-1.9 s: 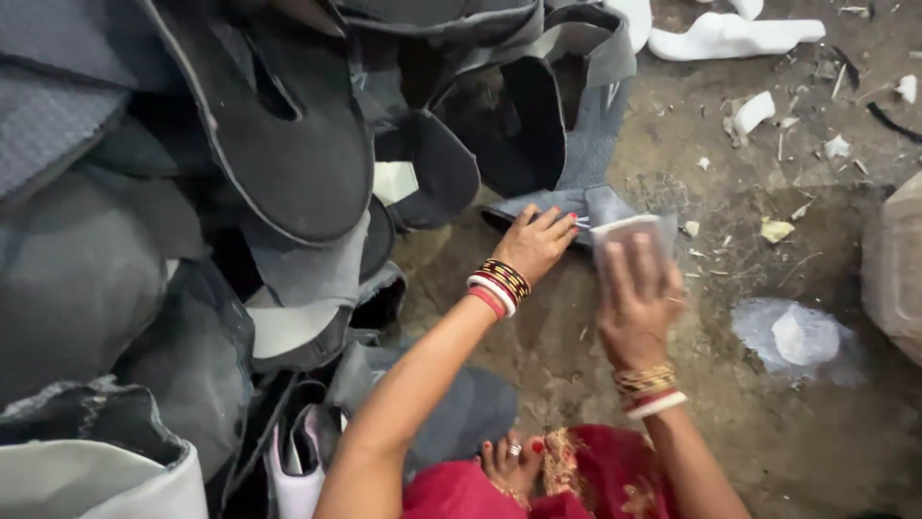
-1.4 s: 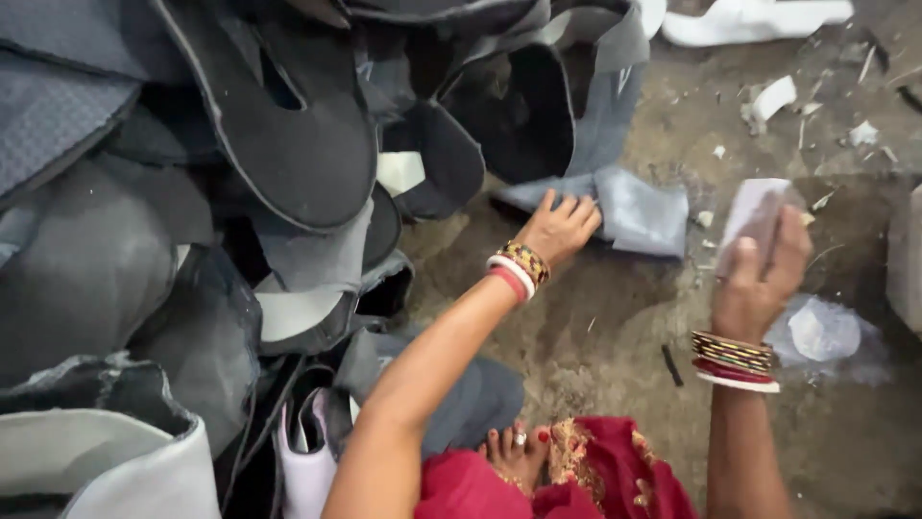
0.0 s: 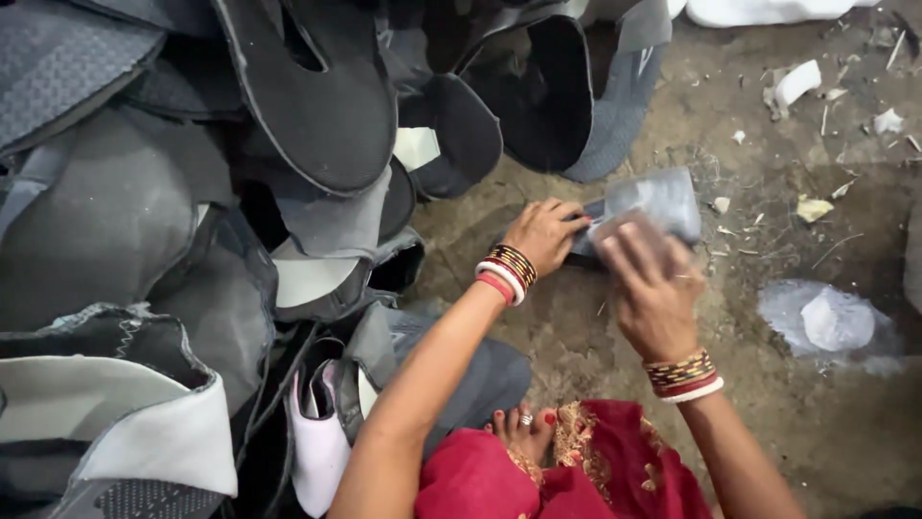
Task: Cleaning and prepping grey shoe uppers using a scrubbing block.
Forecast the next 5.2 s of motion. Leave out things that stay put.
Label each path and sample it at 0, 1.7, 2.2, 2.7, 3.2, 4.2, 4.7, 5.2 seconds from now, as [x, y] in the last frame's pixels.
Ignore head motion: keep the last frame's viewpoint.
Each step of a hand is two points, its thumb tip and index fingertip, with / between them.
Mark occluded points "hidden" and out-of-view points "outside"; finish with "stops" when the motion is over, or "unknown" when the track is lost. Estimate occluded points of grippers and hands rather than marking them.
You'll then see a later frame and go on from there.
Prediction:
white and brown scrubbing block: [634, 245] outside outside outside [834, 338] [710, 229] [696, 244] [645, 217]
grey shoe upper: [627, 213] hidden hidden outside stops
grey shoe upper: [619, 89] [808, 150] [786, 183] [755, 235] [721, 216] [733, 219] [666, 202] [622, 193]
left hand: [570, 238]/[586, 221] [767, 17]/[769, 83] [683, 240]/[714, 182] [730, 185]/[730, 162] [688, 172]/[693, 180] [675, 232]/[705, 197] [595, 220]/[603, 187] [566, 207]/[556, 187]
right hand: [623, 275]/[619, 235] outside [808, 240]/[821, 245] [842, 351]/[895, 338] [792, 339]/[860, 330] [639, 277]/[649, 232] [646, 251]/[643, 211] [595, 230]/[593, 183]

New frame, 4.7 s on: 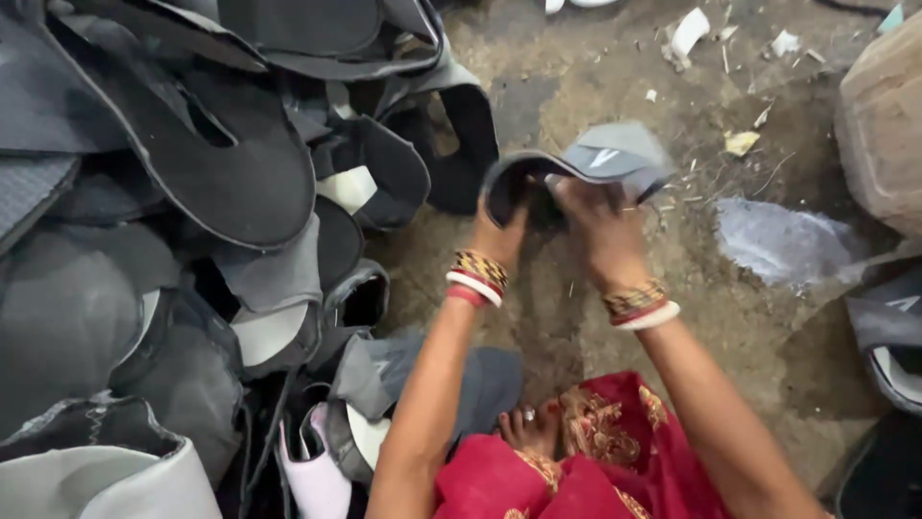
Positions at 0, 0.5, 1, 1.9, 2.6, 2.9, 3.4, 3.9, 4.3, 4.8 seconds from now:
white and brown scrubbing block: [588, 202] [543, 194] [512, 203] [606, 207] [629, 168] [625, 179] [693, 248] [698, 88] [586, 184] [534, 200]
grey shoe upper: [576, 173] [543, 178] [517, 181] [635, 141] [622, 132] [624, 142] [593, 180] [548, 201] [515, 224] [533, 218]
left hand: [527, 210]/[522, 179] [501, 207]/[489, 192] [473, 202]/[458, 186] [622, 113]/[616, 102] [657, 101]/[631, 99] [624, 133]/[626, 105] [551, 186]/[554, 159] [491, 233]/[479, 204] [537, 274]/[530, 228] [522, 262]/[529, 237]
right hand: [577, 221]/[559, 188] [529, 218]/[510, 179] [528, 265]/[493, 217] [567, 245]/[558, 213] [589, 197]/[584, 164] [589, 245]/[570, 208] [693, 271]/[679, 204] [719, 113]/[673, 70] [621, 176]/[594, 147] [535, 236]/[516, 199]

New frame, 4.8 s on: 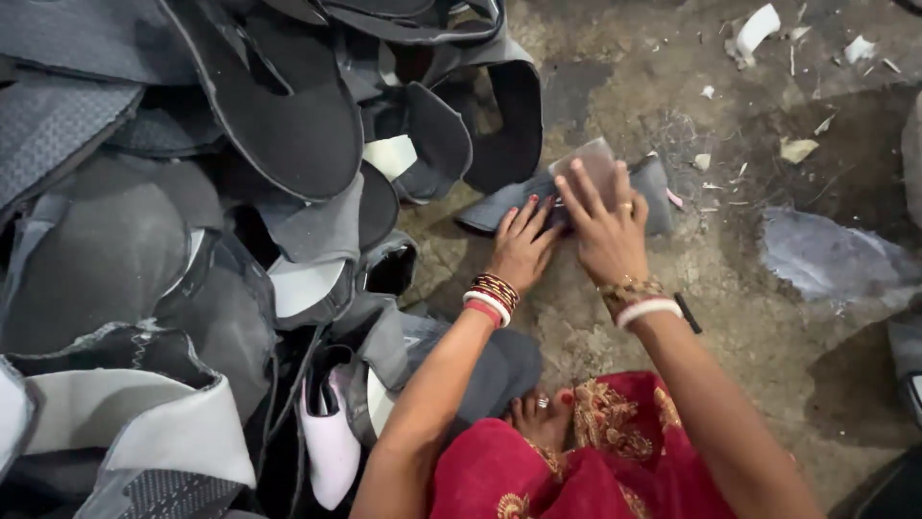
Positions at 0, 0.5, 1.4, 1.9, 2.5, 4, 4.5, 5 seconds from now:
white and brown scrubbing block: [588, 176] [647, 186] [835, 199] [628, 142] [605, 191] hidden hidden hidden
grey shoe upper: [569, 202] [569, 205] [601, 192] [575, 191] [592, 185] outside stops
grey shoe upper: [487, 112] [487, 112] [487, 112] [487, 112] [487, 112] [657, 106] [625, 137] [667, 130]
left hand: [552, 246]/[563, 221] [549, 233]/[553, 218] [581, 190]/[574, 186] [530, 223]/[551, 197] [543, 231]/[555, 201] [596, 77]/[612, 61] [635, 181]/[619, 123] [654, 127]/[625, 112]
right hand: [574, 218]/[560, 178] [629, 222]/[626, 182] [821, 228]/[889, 174] [613, 185]/[601, 136] [606, 234]/[576, 193] unknown

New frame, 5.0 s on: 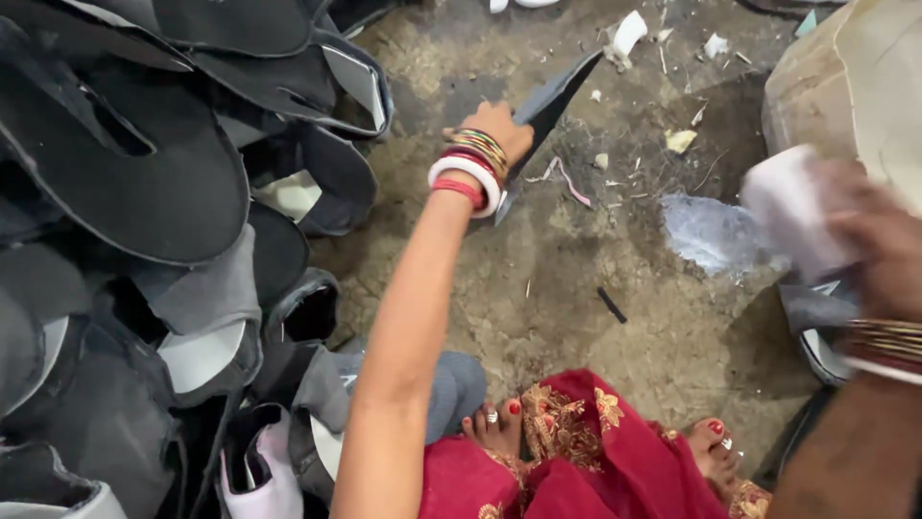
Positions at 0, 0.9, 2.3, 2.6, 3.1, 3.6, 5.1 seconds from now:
white and brown scrubbing block: hidden [644, 230] [500, 191] [458, 189] [464, 185] [512, 198] [483, 239]
grey shoe upper: [533, 127] [493, 184] [476, 169] [466, 172] [487, 167] [494, 172] [457, 141]
left hand: [522, 125]/[497, 115] [471, 199]/[474, 169] [428, 204]/[408, 177] [425, 204]/[413, 189] [436, 199]/[410, 173] [464, 212]/[457, 165] [443, 141]/[442, 101]

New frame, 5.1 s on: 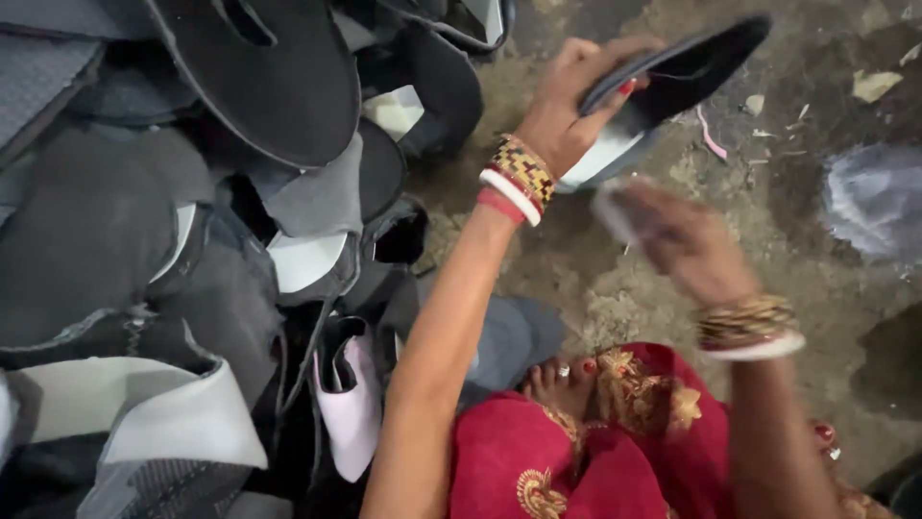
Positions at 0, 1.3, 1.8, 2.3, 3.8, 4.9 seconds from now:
white and brown scrubbing block: [634, 216] [594, 105] [591, 165] [612, 110] [624, 145] [753, 158]
grey shoe upper: [655, 98] [534, 159] [549, 163] [547, 174] [590, 188] hidden
left hand: [630, 95]/[645, 45] [556, 225]/[551, 173] [537, 202]/[553, 176] [544, 197]/[549, 179] [554, 186]/[568, 178] [785, 144]/[786, 125]
right hand: [652, 236]/[631, 191] [607, 131]/[610, 71] [589, 212]/[563, 165] [594, 165]/[577, 118] [625, 192]/[612, 150] [769, 188]/[797, 139]

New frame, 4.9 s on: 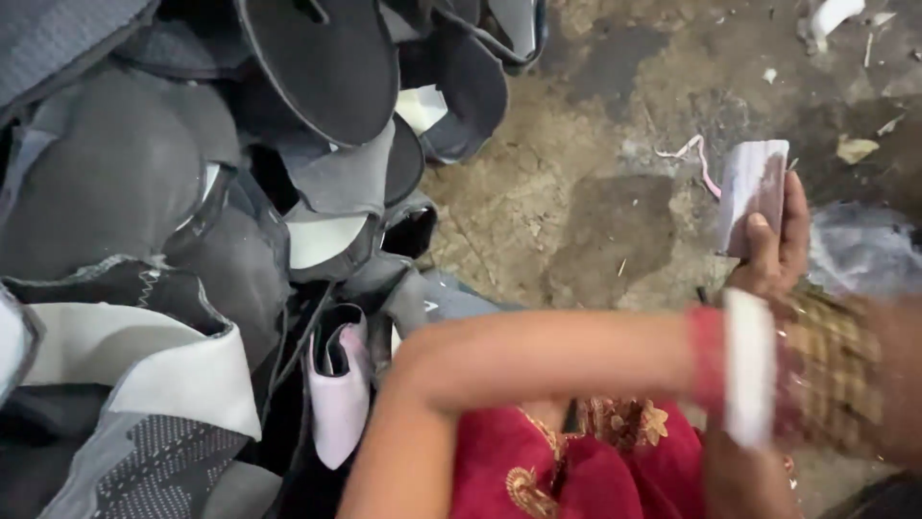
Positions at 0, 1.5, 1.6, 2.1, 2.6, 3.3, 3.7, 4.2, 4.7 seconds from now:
white and brown scrubbing block: [753, 198] [839, 263] [734, 251] [646, 185] [642, 189] [616, 167] [642, 184] [618, 224] [638, 165]
grey shoe upper: [497, 26] [656, 152] [662, 159] [651, 161] [623, 162] [627, 147] [661, 153] [704, 156] [683, 137]
left hand: [789, 185]/[792, 169] [627, 136]/[644, 120] [634, 145]/[648, 139] [622, 170]/[627, 142] [568, 173]/[544, 143] [568, 170]/[569, 151] [581, 179]/[577, 140] [669, 171]/[714, 127] [666, 119]/[687, 90]
right hand: [765, 226]/[795, 186] [888, 293]/[893, 224] [773, 276]/[761, 215] [602, 214]/[604, 175] [627, 209]/[626, 170] [605, 212]/[592, 165] [624, 244]/[616, 195] [607, 229]/[600, 209] [605, 194]/[594, 167]

